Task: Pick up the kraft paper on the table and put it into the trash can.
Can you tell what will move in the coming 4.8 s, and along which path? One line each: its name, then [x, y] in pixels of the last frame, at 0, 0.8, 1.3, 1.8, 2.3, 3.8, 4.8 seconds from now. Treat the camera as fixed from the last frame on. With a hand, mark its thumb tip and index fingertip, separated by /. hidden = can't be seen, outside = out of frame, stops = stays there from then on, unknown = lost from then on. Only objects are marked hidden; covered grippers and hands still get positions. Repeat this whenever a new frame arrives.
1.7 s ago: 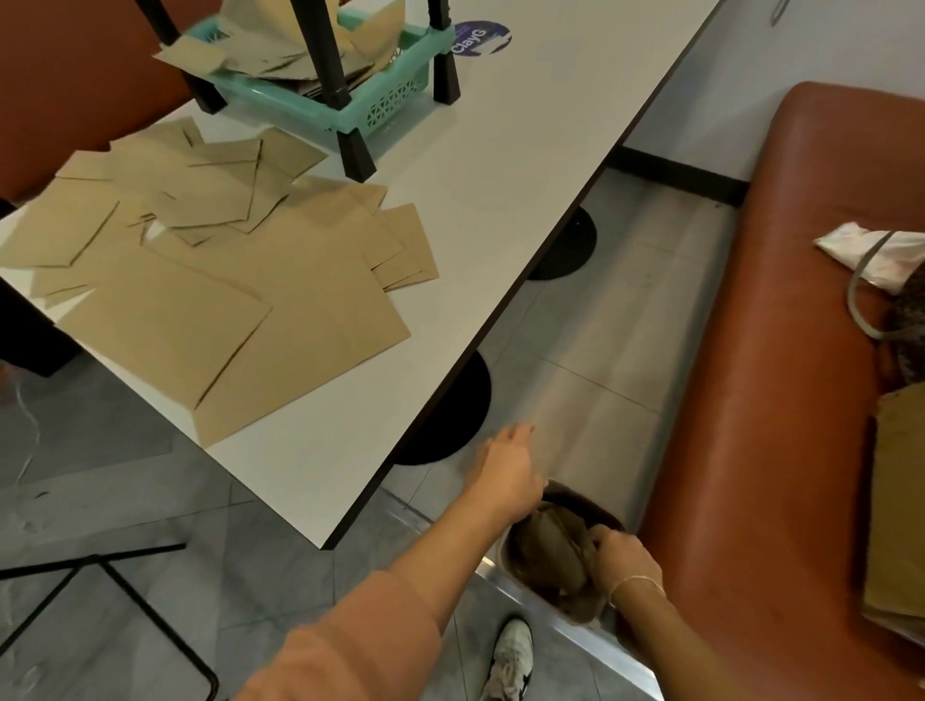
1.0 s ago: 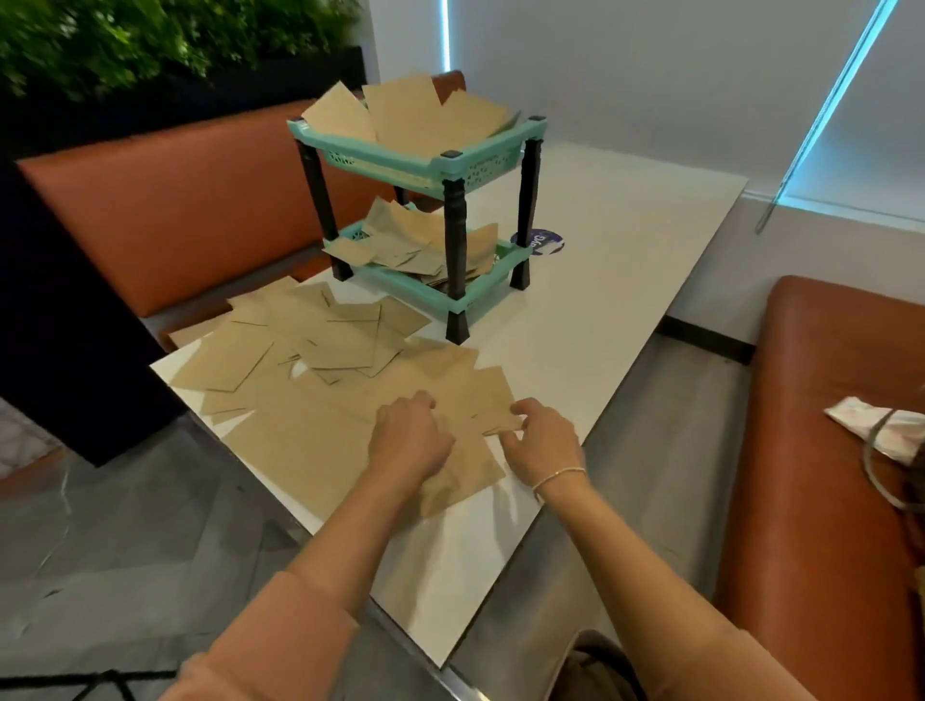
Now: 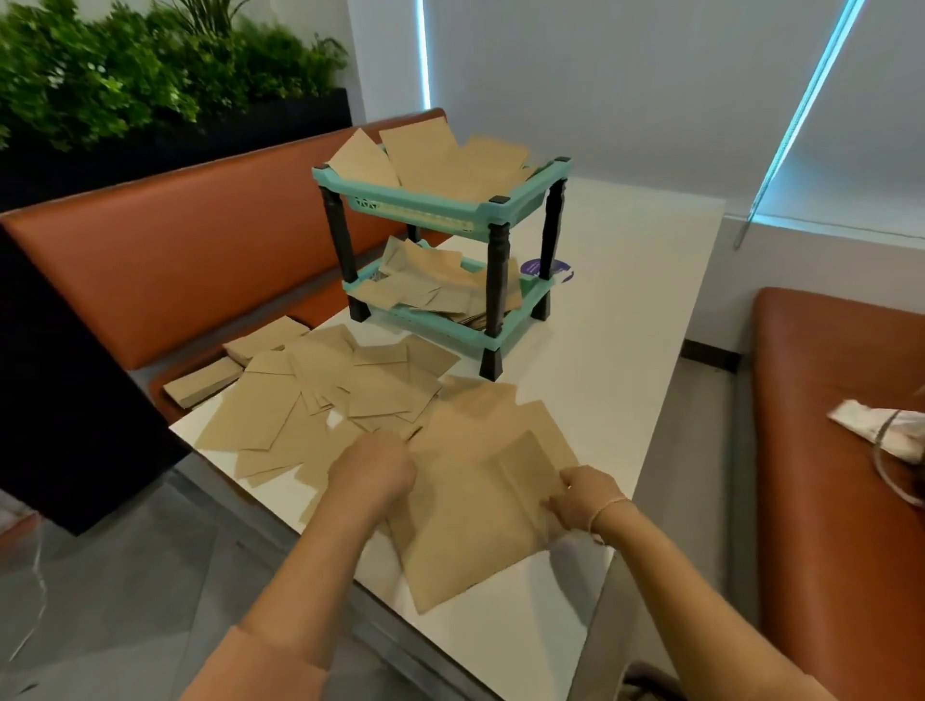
kraft paper bag: [477, 523] outside outside outside hidden hidden hidden
kraft paper bag: [354, 470] [767, 580] [740, 628] [748, 657] outside hidden hidden
kraft paper bag: hidden [566, 465] [566, 465] [566, 465] [566, 465] [524, 447] [714, 465]
kraft paper bag: hidden [486, 473] [486, 473] [486, 473] [486, 473] [476, 424] [616, 381]
left hand: [390, 462]/[393, 469] [735, 567]/[739, 536] [708, 613]/[700, 581] [703, 639]/[659, 585] [703, 649]/[666, 601] [457, 436]/[455, 449] [568, 407]/[561, 396]
right hand: [544, 495]/[555, 505] outside/[803, 693] [742, 686]/[772, 636] [805, 678]/[794, 674] outside [514, 471]/[544, 453] [748, 427]/[725, 426]

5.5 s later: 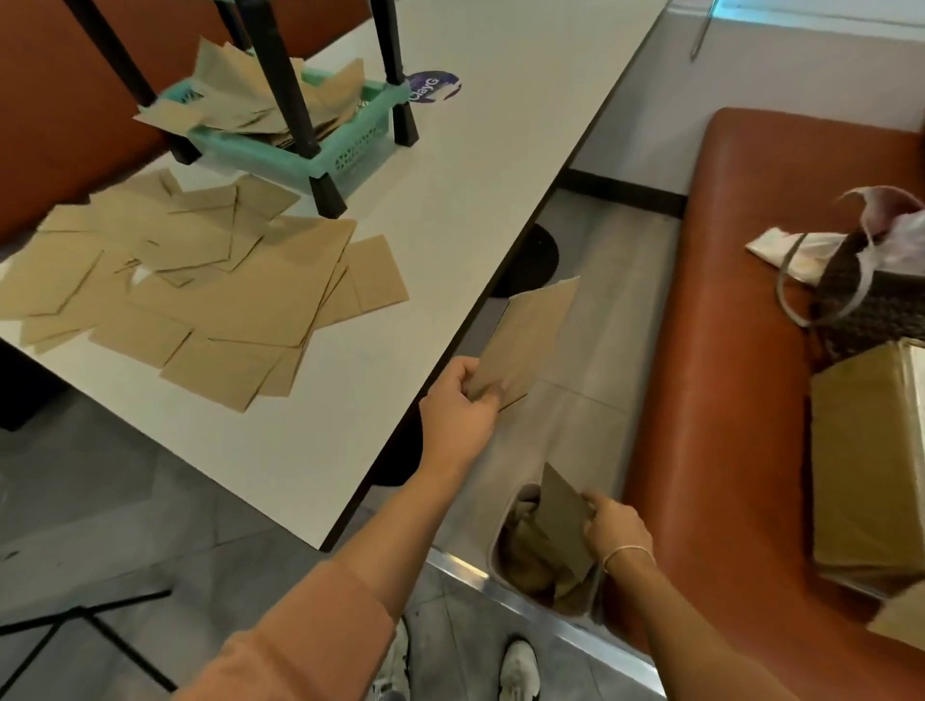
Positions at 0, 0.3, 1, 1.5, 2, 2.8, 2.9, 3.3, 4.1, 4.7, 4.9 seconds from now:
kraft paper bag: [564, 520] [553, 544] hidden hidden hidden hidden hidden hidden hidden hidden hidden
kraft paper bag: [523, 341] [554, 414] [545, 542] [522, 549] hidden hidden hidden hidden hidden hidden hidden
kraft paper bag: [272, 282] [272, 282] [272, 282] [272, 282] [272, 282] [301, 254] [383, 258] [400, 277] [422, 326] [486, 350] [560, 427]
kraft paper bag: hidden hidden hidden hidden hidden hidden hidden [264, 288] [260, 317] [292, 259] [387, 262]
left hand: [506, 376]/[497, 373] [517, 433]/[514, 430] [526, 461]/[519, 426] [478, 330]/[478, 300] [302, 337]/[264, 309] [302, 311]/[301, 322] [307, 322]/[312, 331] [339, 298]/[340, 282] [319, 321]/[232, 275] [330, 236]/[305, 219] [399, 237]/[387, 213]
right hand: [593, 518]/[579, 493] [562, 452]/[613, 388] [591, 529]/[570, 509] [515, 338]/[511, 314] [356, 299]/[360, 274] [330, 240]/[345, 277] [363, 210]/[387, 255] [446, 216]/[438, 202] [478, 254]/[476, 228] [575, 269]/[562, 269] [644, 367]/[646, 360]

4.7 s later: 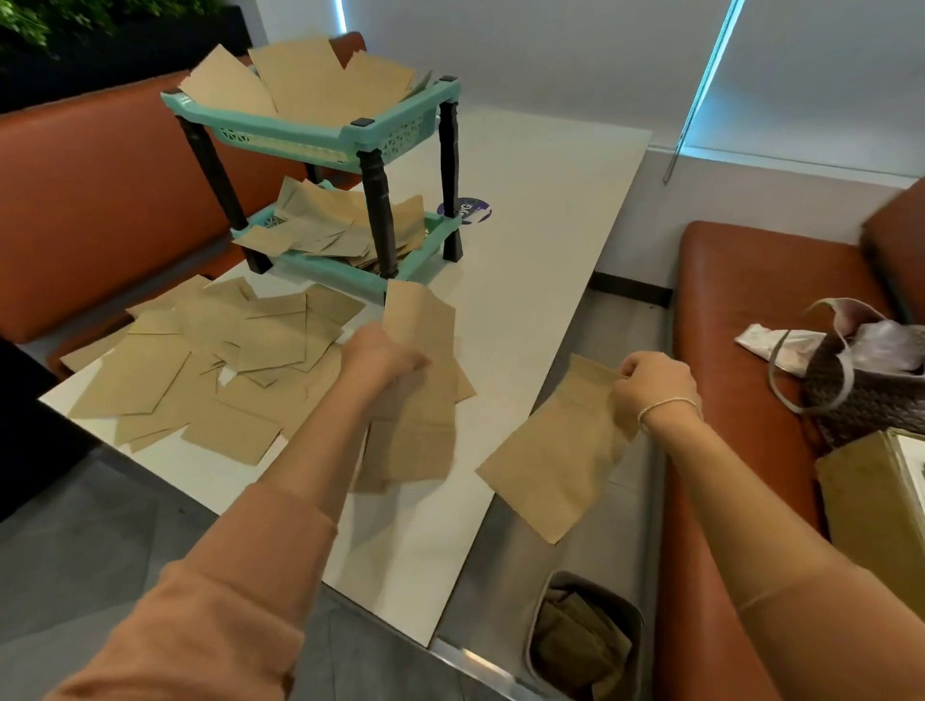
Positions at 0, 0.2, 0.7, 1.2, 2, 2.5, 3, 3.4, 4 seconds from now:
kraft paper bag: [564, 451] [626, 520] [629, 606] [621, 627] hidden hidden hidden hidden hidden
kraft paper bag: [416, 379] [507, 386] [591, 455] [604, 462] [635, 627] [623, 637] hidden hidden hidden
kraft paper bag: hidden [343, 422] [343, 422] [343, 422] [343, 422] [343, 422] [343, 422] [362, 423] [365, 432]
left hand: [430, 352]/[403, 336] [492, 356]/[479, 335] [564, 451]/[556, 428] [580, 469]/[568, 448] [580, 530]/[567, 532] [604, 499]/[588, 490] [437, 422]/[413, 393] [360, 528]/[359, 444] [348, 490]/[355, 463]
right hand: [632, 380]/[617, 379] [692, 463]/[690, 455] [663, 599]/[652, 584] [622, 543]/[627, 532] [662, 617]/[631, 594] [615, 514]/[600, 499] [501, 392]/[504, 362] [426, 389]/[464, 366] [426, 402]/[449, 396]

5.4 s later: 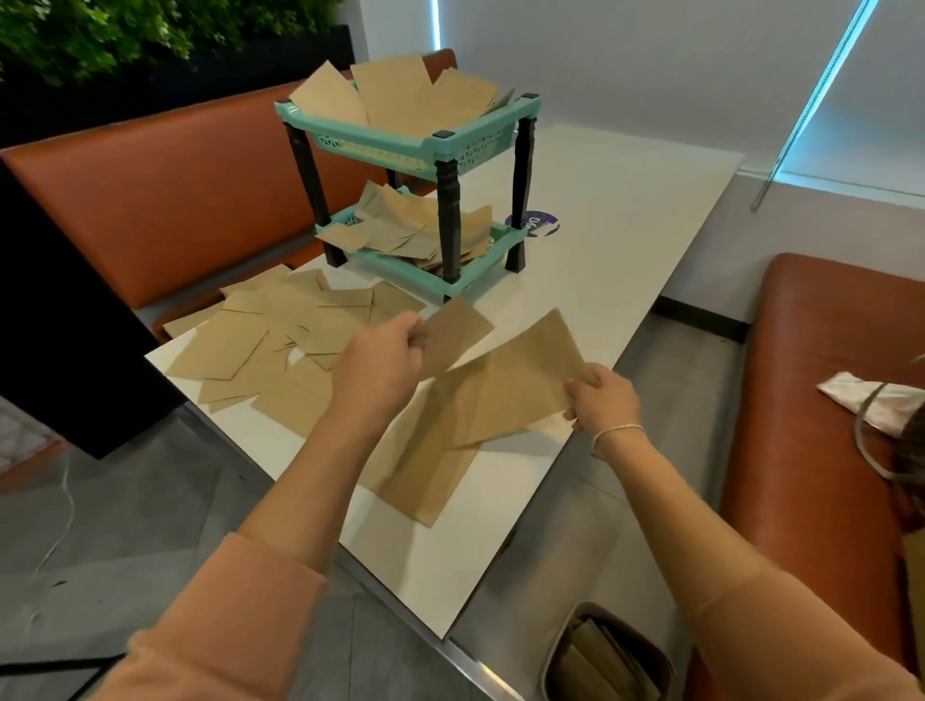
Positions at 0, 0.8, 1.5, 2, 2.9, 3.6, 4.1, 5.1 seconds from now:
kraft paper bag: [509, 387] [646, 632] [641, 665] hidden hidden hidden hidden hidden
kraft paper bag: [441, 340] [653, 496] [665, 538] [661, 668] [594, 652] hidden hidden hidden
kraft paper bag: [426, 465] [426, 465] [426, 465] [426, 465] [426, 465] [420, 446] [464, 460] [653, 658]
kraft paper bag: [303, 393] [303, 393] [303, 393] [303, 393] [303, 393] [326, 392] [343, 448] [639, 496]
left hand: [416, 328]/[423, 328] [622, 486]/[627, 480] [611, 520]/[604, 504] [617, 539]/[602, 510] [454, 397]/[452, 381] [299, 486]/[331, 426] [325, 507]/[368, 463] [617, 487]/[628, 465]
right hand: [576, 382]/[563, 381] [687, 652]/[673, 625] [674, 574]/[685, 559] [697, 669]/[671, 641] [539, 388]/[542, 365] [452, 418]/[489, 378] [504, 430]/[531, 413] [686, 654]/[666, 620]

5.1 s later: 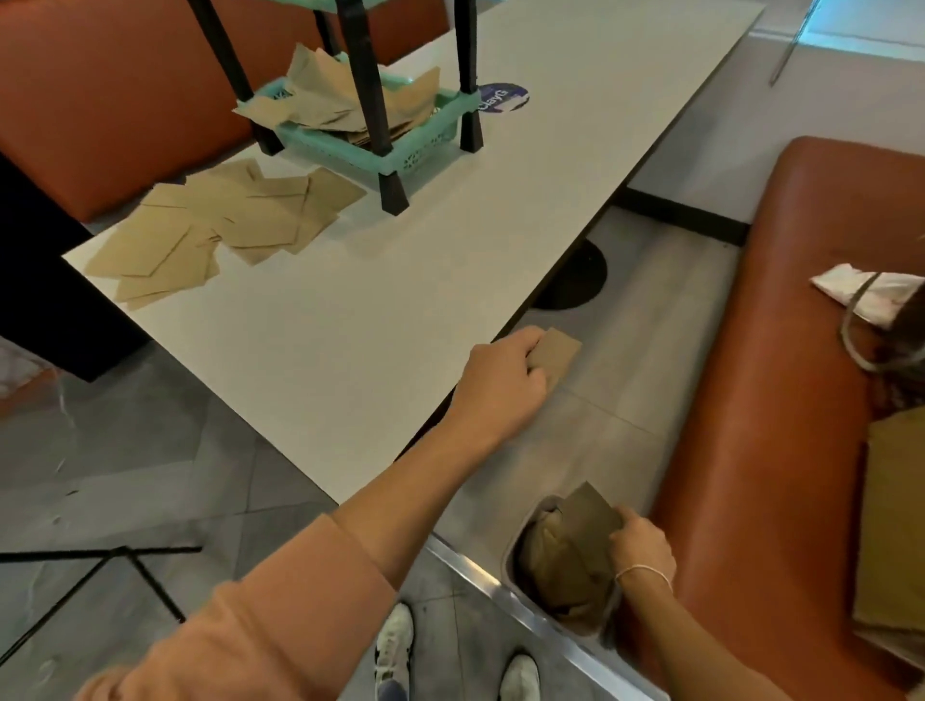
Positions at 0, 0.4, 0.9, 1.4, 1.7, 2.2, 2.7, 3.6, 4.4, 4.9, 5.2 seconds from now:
kraft paper bag: [581, 532] [575, 567] [575, 567] hidden hidden hidden hidden hidden hidden hidden hidden
kraft paper bag: [546, 361] [553, 437] [593, 511] [562, 555] [562, 555] hidden hidden hidden hidden hidden hidden
kraft paper bags: [263, 217] [263, 217] [263, 217] [263, 217] [263, 217] [263, 217] [274, 216] [279, 233] [296, 230] [317, 258] [342, 270]
kraft paper bag: [327, 199] [327, 199] [327, 199] [327, 199] [327, 199] [327, 199] [327, 199] [327, 199] [311, 220] [300, 233] [316, 240]
left hand: [538, 362]/[554, 340] [532, 418]/[539, 407] [540, 434]/[512, 394] [548, 417]/[536, 385] [541, 341]/[541, 323] [307, 228]/[305, 215] [233, 204]/[235, 191] [262, 213]/[262, 185] [288, 205]/[305, 183] [305, 212]/[293, 182] [325, 213]/[292, 183]
right hand: [623, 531]/[610, 503] [588, 510]/[614, 473] [640, 506]/[631, 491] [591, 509]/[590, 492] [603, 368]/[601, 344] [410, 219]/[406, 201] [305, 221]/[329, 204] [317, 225]/[342, 217] [285, 172]/[291, 173] [340, 204]/[326, 200] [367, 214]/[361, 211]

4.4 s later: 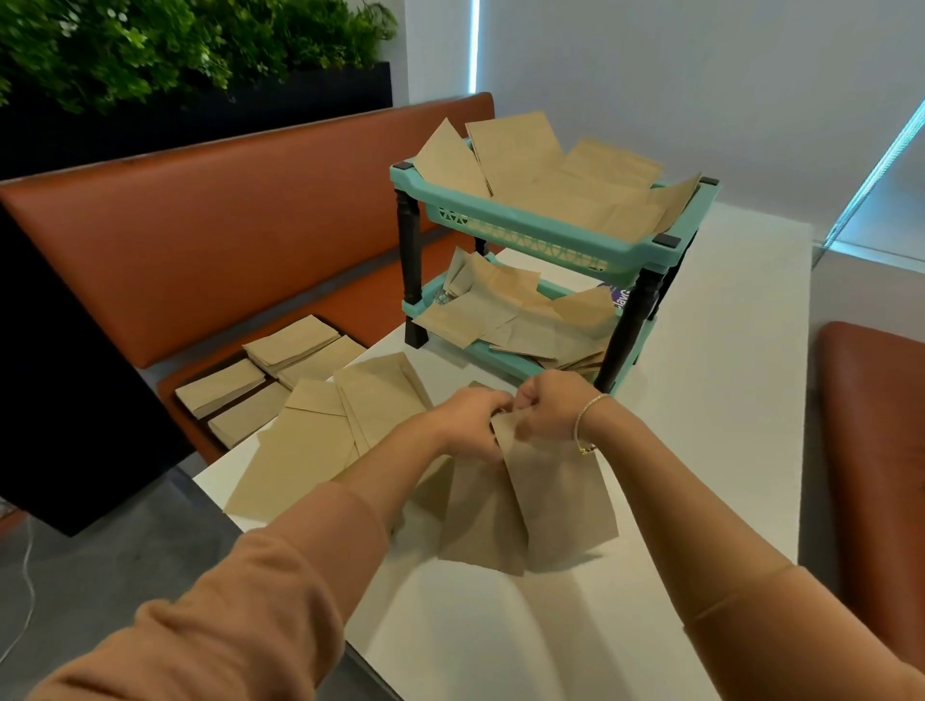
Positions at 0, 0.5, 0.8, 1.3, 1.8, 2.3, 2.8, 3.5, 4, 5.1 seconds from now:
kraft paper bags: [532, 494] [559, 533] [585, 547] [703, 646] outside outside outside hidden hidden hidden
kraft paper bag: [485, 439] [475, 456] [489, 463] [541, 575] outside outside outside outside hidden hidden
left hand: [508, 453]/[517, 422] [490, 438]/[464, 394] [506, 435]/[458, 391] [564, 544]/[506, 505] [910, 603]/[866, 583] outside outside outside [669, 522]/[648, 491] [326, 405]/[289, 391]
right hand: [519, 424]/[515, 418] [566, 454]/[553, 452] [599, 469]/[582, 460] [712, 558]/[685, 518] outside outside outside outside [772, 545]/[735, 515] [389, 447]/[441, 408]

